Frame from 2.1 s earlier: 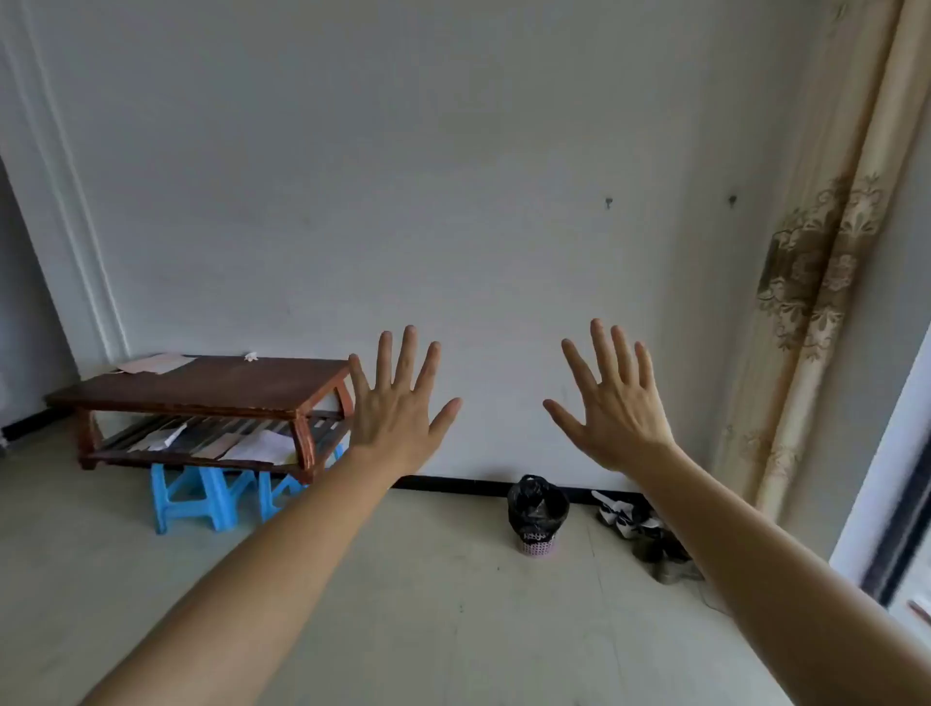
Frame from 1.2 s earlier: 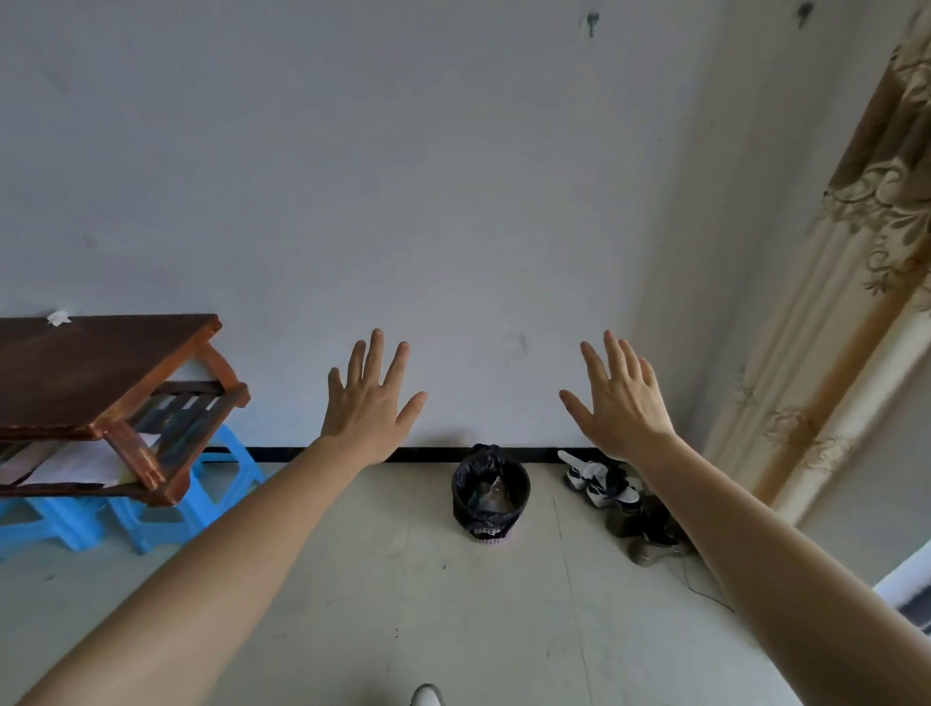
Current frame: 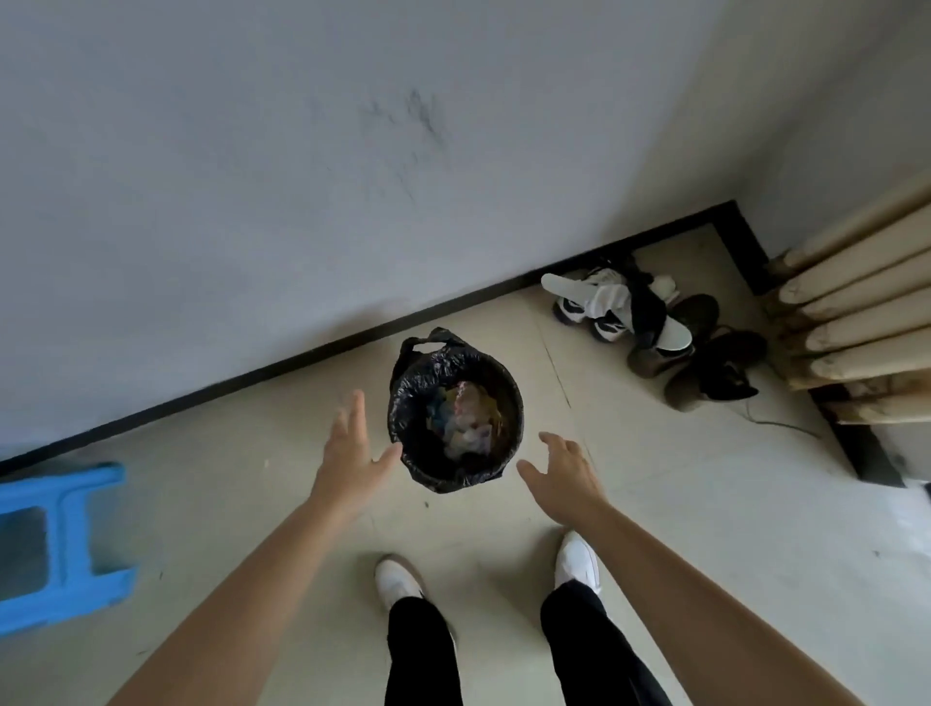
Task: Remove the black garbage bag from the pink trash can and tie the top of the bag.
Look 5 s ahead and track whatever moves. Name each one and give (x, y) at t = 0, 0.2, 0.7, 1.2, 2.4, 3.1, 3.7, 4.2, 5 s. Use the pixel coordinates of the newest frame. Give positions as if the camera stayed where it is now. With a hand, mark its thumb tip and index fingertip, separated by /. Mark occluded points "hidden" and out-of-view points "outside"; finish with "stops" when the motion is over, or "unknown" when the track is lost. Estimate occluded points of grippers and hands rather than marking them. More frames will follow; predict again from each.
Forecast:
black garbage bag: (455, 412) (455, 412) (443, 442) (444, 455) (430, 417) (436, 403) (444, 382) (427, 371) (214, 568)
pink perforated trash can: (455, 419) (455, 419) (454, 448) (448, 458) (465, 396) stops
left hand: (400, 439)/(357, 387) (420, 423)/(389, 391) (410, 398)/(361, 384) (384, 456)/(380, 469) (357, 406)/(349, 382) (413, 443)/(350, 424) (420, 365)/(397, 354) (351, 329)/(360, 352) (80, 511)/(75, 556)
right hand: (521, 460)/(543, 431) (488, 462)/(523, 456) (501, 436)/(518, 407) (491, 436)/(494, 447) (481, 380)/(486, 382) (486, 430)/(540, 384) (470, 375)/(487, 365) (468, 316)/(470, 328) (249, 435)/(276, 477)

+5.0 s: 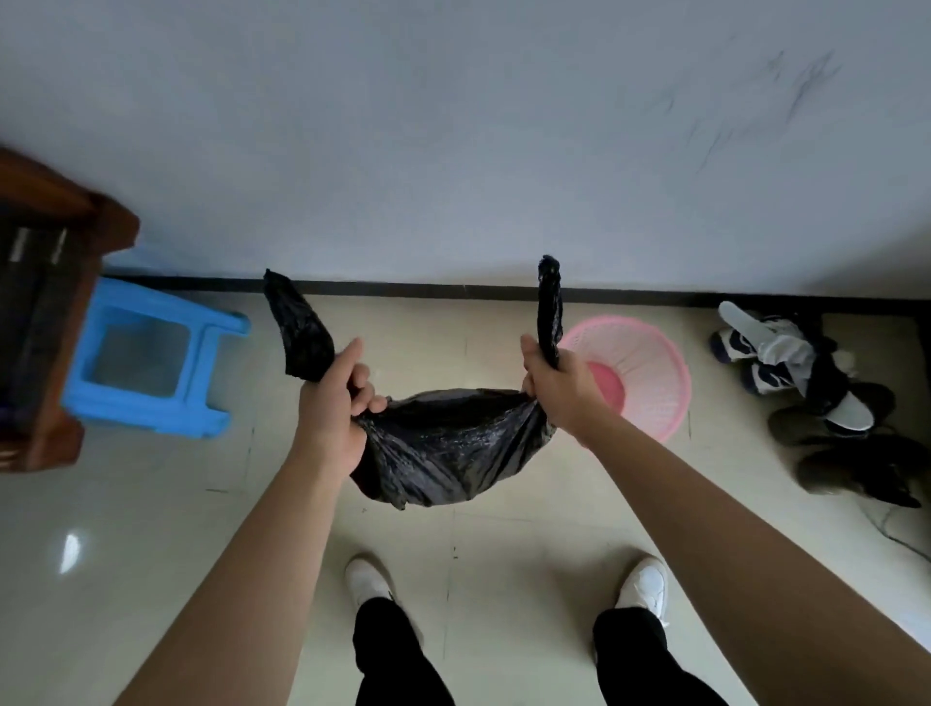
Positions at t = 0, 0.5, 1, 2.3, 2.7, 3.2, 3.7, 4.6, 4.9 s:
black garbage bag: (448, 444) (395, 429) (440, 415) (439, 427) (438, 428) (442, 431) (441, 429) (429, 417) (428, 420)
left hand: (360, 340)/(352, 378) (347, 365)/(334, 393) (403, 380)/(400, 378) (430, 390)/(434, 390) (420, 378)/(423, 396) (432, 391)/(430, 405) (423, 380)/(431, 393) (400, 372)/(409, 373) (395, 380)/(397, 374)
right hand: (522, 334)/(527, 385) (440, 366)/(454, 402) (453, 380)/(464, 395) (442, 384)/(451, 388) (454, 366)/(455, 363) (469, 340)/(456, 351) (453, 346)/(461, 359) (431, 375)/(438, 349) (434, 395)/(431, 390)

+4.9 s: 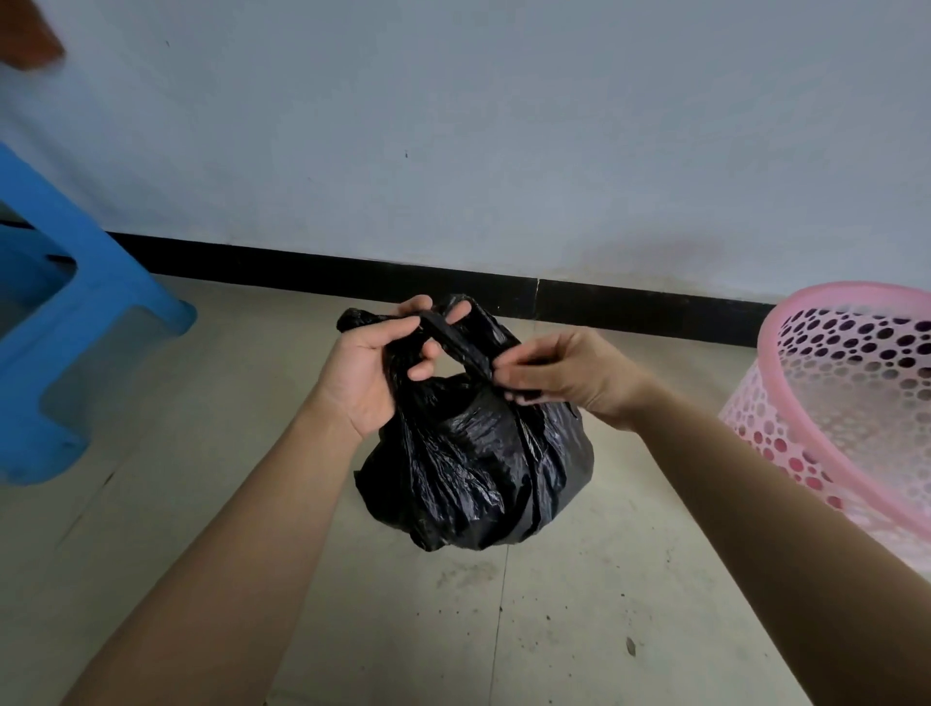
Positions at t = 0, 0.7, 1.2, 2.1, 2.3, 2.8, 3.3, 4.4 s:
black garbage bag: (474, 454) (477, 457) (487, 458) (501, 432) (504, 433) (502, 422) (498, 422) (487, 455)
left hand: (423, 328)/(432, 312) (417, 338)/(427, 328) (428, 343)/(423, 344) (344, 351)/(398, 385) (411, 366)/(421, 416) (446, 390)/(446, 387) (451, 339)/(469, 346) (438, 387)/(455, 400)
right hand: (505, 382)/(497, 374) (509, 365)/(503, 375) (521, 295)/(493, 326) (648, 330)/(633, 347) (576, 343)/(567, 384) (536, 349)/(539, 345) (543, 336)/(522, 363) (523, 399)/(530, 420)

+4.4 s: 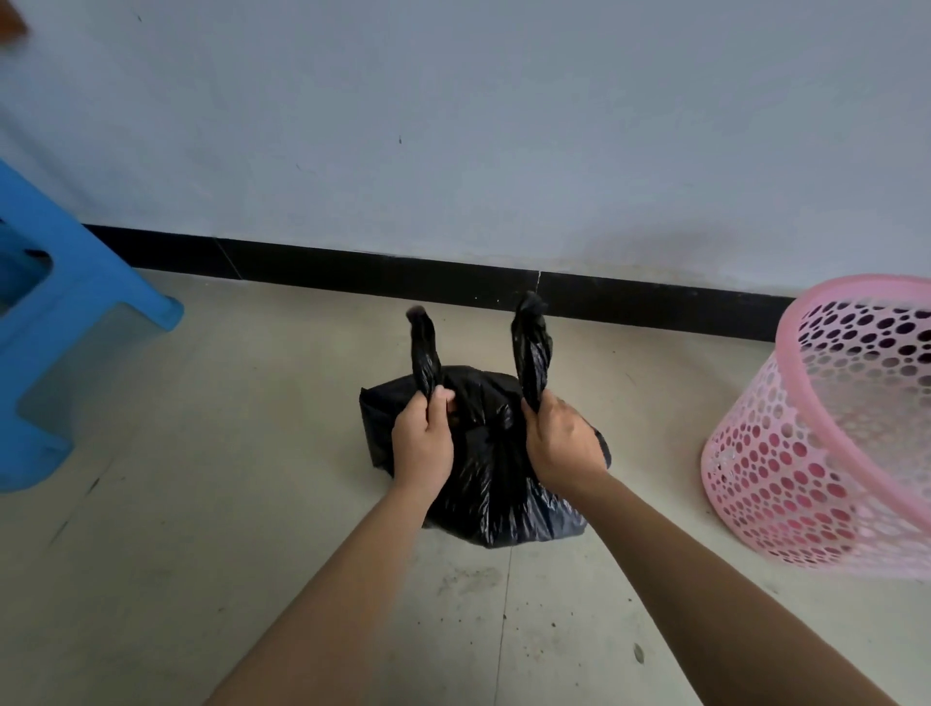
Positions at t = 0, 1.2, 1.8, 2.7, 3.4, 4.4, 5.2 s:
black garbage bag: (489, 459) (491, 463) (499, 473) (478, 462) (489, 458) (467, 488) (471, 480)
left hand: (436, 388)/(455, 401) (469, 399)/(451, 404) (479, 375)/(513, 395) (472, 403)/(428, 396) (437, 397)/(416, 390) (455, 387)/(455, 366) (467, 385)/(453, 373)
right hand: (526, 399)/(533, 420) (497, 391)/(490, 398) (517, 326)/(498, 322) (528, 386)/(536, 411) (502, 424)/(494, 422) (501, 431)/(498, 412) (490, 383)/(489, 391)

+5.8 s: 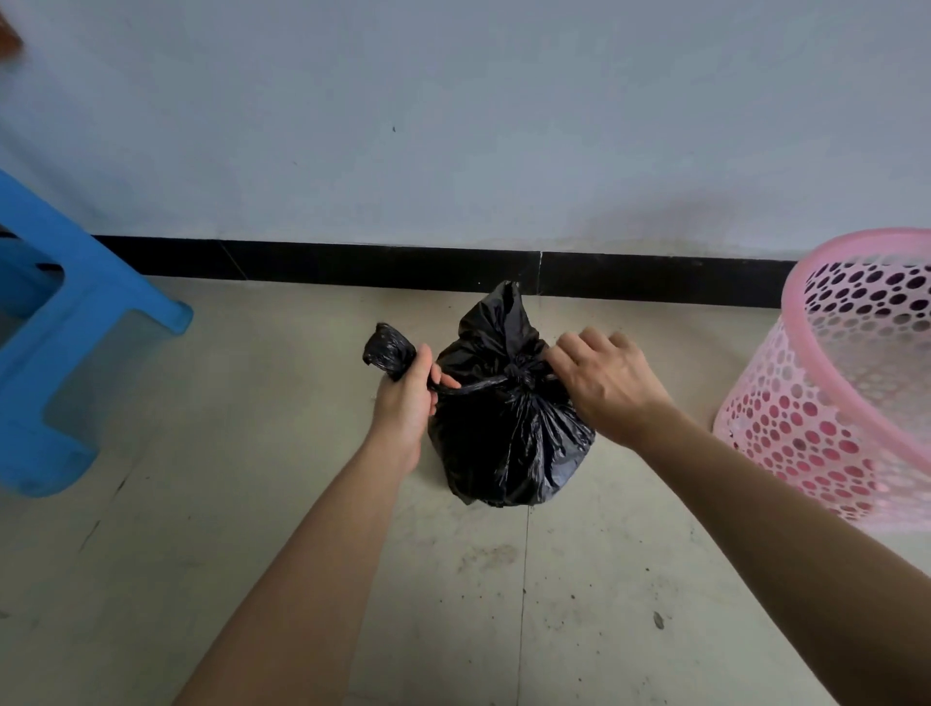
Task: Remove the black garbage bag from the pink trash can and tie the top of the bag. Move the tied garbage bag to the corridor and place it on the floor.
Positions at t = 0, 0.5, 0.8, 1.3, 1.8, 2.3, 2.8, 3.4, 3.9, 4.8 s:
black garbage bag: (509, 408) (509, 406) (493, 345) hidden hidden hidden hidden hidden hidden hidden
left hand: (426, 349)/(436, 381) (453, 374)/(449, 403) (429, 328)/(444, 348) unknown
right hand: (573, 369)/(561, 361) (548, 374)/(579, 361) (542, 328)/(548, 323) unknown

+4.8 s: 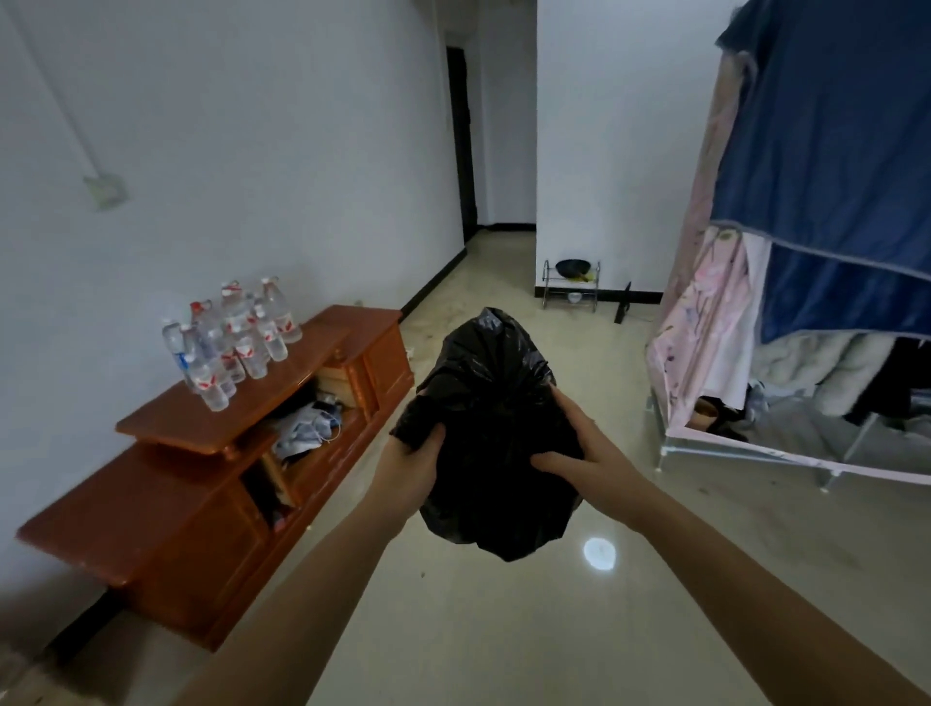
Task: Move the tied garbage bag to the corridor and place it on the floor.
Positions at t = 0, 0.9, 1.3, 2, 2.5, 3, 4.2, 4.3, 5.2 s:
black garbage bag: (495, 434) (458, 225) (456, 194) (446, 177) (452, 165) (449, 160) (465, 164) (468, 172) (470, 244)
left hand: (443, 414)/(444, 402) (441, 214)/(445, 218) (442, 189)/(443, 190) (436, 173)/(437, 173) (443, 163)/(442, 164) (441, 159)/(440, 159) (459, 163)/(460, 164) (461, 171)/(461, 170) (463, 242)/(463, 245)
right hand: (532, 456)/(536, 381) (470, 232)/(475, 215) (467, 197)/(469, 185) (453, 178)/(457, 173) (459, 166)/(462, 162) (454, 160)/(456, 157) (470, 165)/(471, 164) (473, 174)/(474, 174) (476, 244)/(476, 246)

